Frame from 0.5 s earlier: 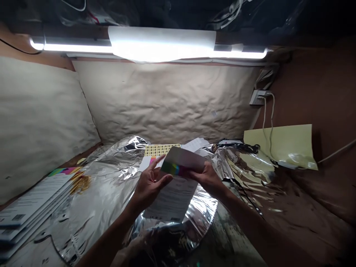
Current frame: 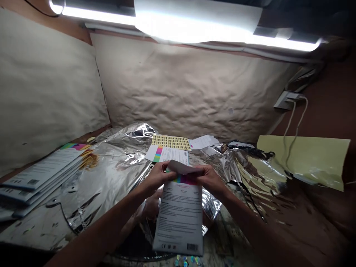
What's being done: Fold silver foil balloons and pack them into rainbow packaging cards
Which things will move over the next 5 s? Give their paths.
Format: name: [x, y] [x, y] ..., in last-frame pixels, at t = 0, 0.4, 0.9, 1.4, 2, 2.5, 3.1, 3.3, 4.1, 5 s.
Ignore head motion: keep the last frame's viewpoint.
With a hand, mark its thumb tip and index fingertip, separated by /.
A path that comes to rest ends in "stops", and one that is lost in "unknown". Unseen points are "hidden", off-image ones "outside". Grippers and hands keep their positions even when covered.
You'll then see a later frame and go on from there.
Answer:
rainbow packaging card: [180, 211] [181, 222] [182, 226] [174, 225] [182, 221] [181, 222] [181, 218] [178, 216] [168, 222] [143, 170]
left hand: [179, 174]/[180, 170] [173, 183]/[176, 184] [179, 187]/[185, 186] [176, 188]/[185, 190] [178, 187]/[186, 185] [182, 198]/[181, 184] [182, 175]/[177, 163] [186, 179]/[185, 175] [184, 186]/[180, 184] [140, 154]/[143, 143]
right hand: [186, 177]/[183, 174] [189, 185]/[183, 182] [186, 184]/[187, 187] [188, 194]/[184, 188] [188, 191]/[186, 188] [188, 191]/[189, 184] [195, 181]/[189, 183] [195, 182]/[191, 186] [183, 189]/[177, 181] [204, 171]/[192, 170]

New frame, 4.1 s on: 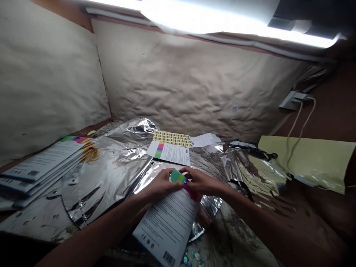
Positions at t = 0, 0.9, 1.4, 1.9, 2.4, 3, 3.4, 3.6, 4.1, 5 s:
rainbow packaging card: [169, 218] [146, 165] [96, 161] [47, 157] stops
rainbow packaging card: [170, 153] [170, 153] [170, 153] [174, 139] [178, 140] stops
silver foil balloon: [122, 171] [122, 171] [122, 171] [122, 171] [123, 162] [116, 161] [115, 167] [143, 167] [186, 173] [201, 180]
yellow sticker sheet: [172, 139] [172, 139] [172, 139] [160, 138] stops
left hand: [186, 184]/[182, 181] [144, 149]/[146, 138] unknown
right hand: [185, 186]/[178, 178] [207, 170]/[194, 167] [185, 173]/[183, 166] [171, 146]/[170, 141] [146, 134]/[148, 131] [115, 138]/[117, 139] [127, 127]/[125, 133] [176, 126]/[164, 130] [154, 126]/[159, 129] [232, 157]/[231, 153]

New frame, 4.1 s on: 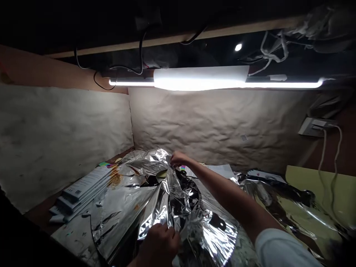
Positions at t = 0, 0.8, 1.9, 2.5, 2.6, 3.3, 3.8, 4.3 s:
silver foil balloon: [184, 208] [205, 221] [210, 215] [229, 210] [229, 206] [186, 224] [186, 232] [187, 233]
left hand: [169, 237]/[172, 243] [157, 260]/[167, 223] [199, 251]/[221, 240] [305, 250]/[296, 265] [275, 229]/[262, 234] [155, 213]/[153, 208] [149, 232]/[149, 212] [153, 231]/[147, 234]
right hand: [162, 158]/[167, 160] [245, 192]/[244, 186] unknown

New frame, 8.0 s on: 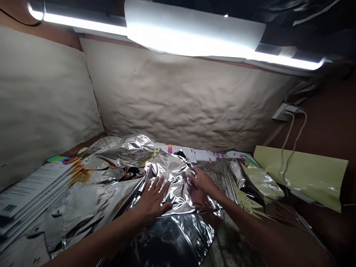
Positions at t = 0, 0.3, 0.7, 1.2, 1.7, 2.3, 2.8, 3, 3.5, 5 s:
silver foil balloon: [178, 185] [179, 183] [178, 156] [190, 218] [189, 206] [187, 213] [186, 210] [188, 206] [186, 194] [186, 195]
left hand: [172, 204]/[170, 182] [171, 204]/[170, 182] [162, 149]/[146, 123] [168, 240]/[177, 234] [175, 208]/[171, 208] [171, 225]/[174, 202] [164, 239]/[176, 225] [169, 217]/[170, 220] [171, 187]/[165, 188] [182, 198]/[183, 180]
right hand: [187, 176]/[188, 168] [182, 159]/[185, 162] [202, 154]/[204, 157] [211, 235]/[201, 228] [211, 222]/[210, 197] [210, 254]/[199, 239] [213, 246]/[202, 226] [220, 241]/[207, 219] [207, 192]/[215, 204] [187, 209]/[191, 190]

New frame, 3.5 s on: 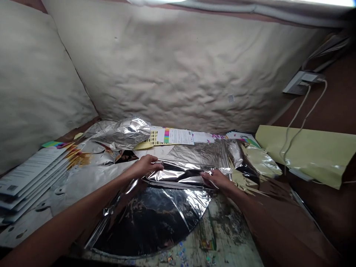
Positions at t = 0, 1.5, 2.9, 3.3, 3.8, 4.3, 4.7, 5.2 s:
silver foil balloon: [179, 174] [180, 175] [181, 176] [179, 183] [184, 199] [184, 199] [188, 186] [185, 182]
left hand: [164, 168]/[159, 169] [177, 178]/[178, 161] [172, 186]/[170, 191] [170, 193]/[168, 174] [171, 229]/[180, 197] [170, 224]/[182, 195] [174, 185]/[176, 186] [175, 183]/[171, 190]
right hand: [200, 172]/[208, 183] [181, 187]/[186, 171] [188, 202]/[184, 182] [189, 189]/[193, 174] [201, 239]/[193, 198] [203, 222]/[190, 194] [195, 191]/[192, 187] [192, 184]/[196, 171]

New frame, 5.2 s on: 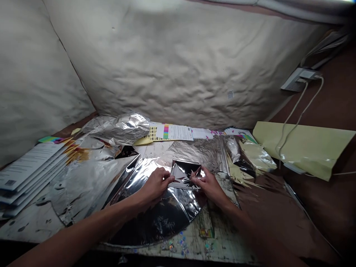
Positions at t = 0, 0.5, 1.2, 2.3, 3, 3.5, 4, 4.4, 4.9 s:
rainbow packaging card: [175, 133] [175, 133] [175, 133] [174, 114] [159, 125] [166, 131] [169, 145] [161, 144] [151, 163]
silver foil balloon: [186, 175] [188, 176] [182, 173] [186, 178] [186, 178] [186, 178] [186, 178] [186, 178] [196, 178]
yellow sticker sheet: [153, 133] [153, 133] [153, 133] [163, 134] [169, 131] [178, 127] stops
left hand: [175, 176]/[171, 183] [188, 184]/[186, 164] [187, 189]/[186, 165] [157, 144]/[145, 134] [161, 134]/[171, 128] [164, 142]/[178, 135] [165, 165]/[183, 134] [161, 160]/[172, 134] [149, 185]/[164, 154]
right hand: [192, 177]/[195, 166] [194, 178]/[199, 161] [184, 176]/[184, 162] [189, 125]/[184, 120] [199, 129]/[190, 131] [185, 137]/[183, 134] [184, 146]/[180, 144] [191, 163]/[184, 151] [199, 190]/[197, 174]

